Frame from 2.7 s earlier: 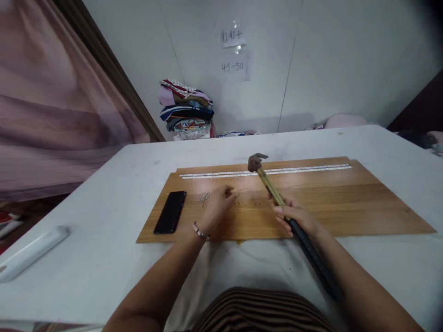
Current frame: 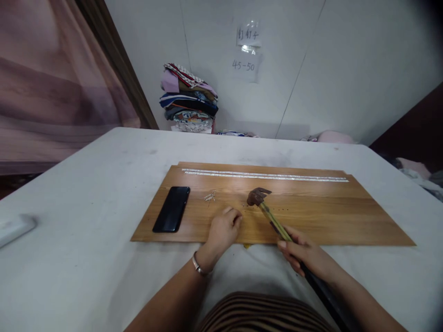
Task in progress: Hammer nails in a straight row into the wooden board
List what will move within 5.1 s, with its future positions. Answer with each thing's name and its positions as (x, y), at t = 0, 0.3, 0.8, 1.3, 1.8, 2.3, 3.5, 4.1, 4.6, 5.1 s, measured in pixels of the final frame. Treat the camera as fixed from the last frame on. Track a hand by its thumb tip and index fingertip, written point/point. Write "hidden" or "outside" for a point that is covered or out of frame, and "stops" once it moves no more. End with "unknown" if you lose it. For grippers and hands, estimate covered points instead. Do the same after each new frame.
left hand: (239, 218)/(241, 220) (237, 218)/(240, 220) (239, 218)/(240, 221) (206, 203)/(206, 206) (206, 205)/(206, 209) (207, 205)/(207, 210) (233, 216)/(232, 221) (217, 206)/(218, 209) (230, 213)/(231, 217) (230, 213)/(231, 217)

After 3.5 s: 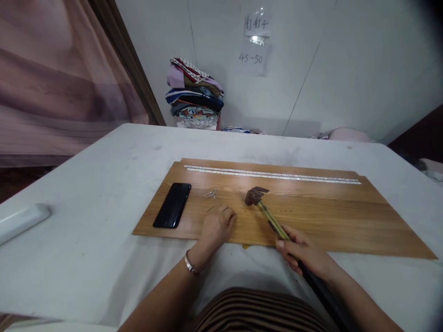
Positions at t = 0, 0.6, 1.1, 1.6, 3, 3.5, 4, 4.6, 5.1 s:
left hand: (233, 215)/(232, 219) (217, 204)/(219, 207) (231, 212)/(231, 216) stops

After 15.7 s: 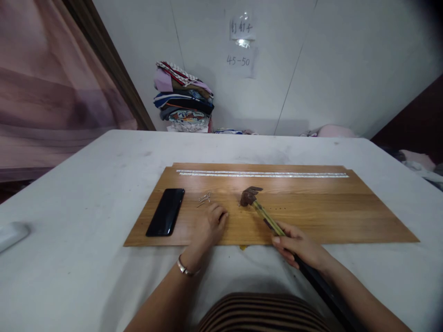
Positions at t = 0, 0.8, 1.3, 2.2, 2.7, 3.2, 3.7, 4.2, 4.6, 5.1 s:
claw hammer with yellow and black handle: (283, 236) (266, 208) (195, 236) (211, 250) stops
left hand: (226, 213)/(226, 218) (246, 159)/(254, 168) (229, 177)/(231, 188) (241, 199)/(240, 212) stops
right hand: (272, 239)/(266, 234) (254, 202)/(244, 190) (248, 254)/(242, 256) (248, 266)/(238, 267) (251, 258)/(242, 258) stops

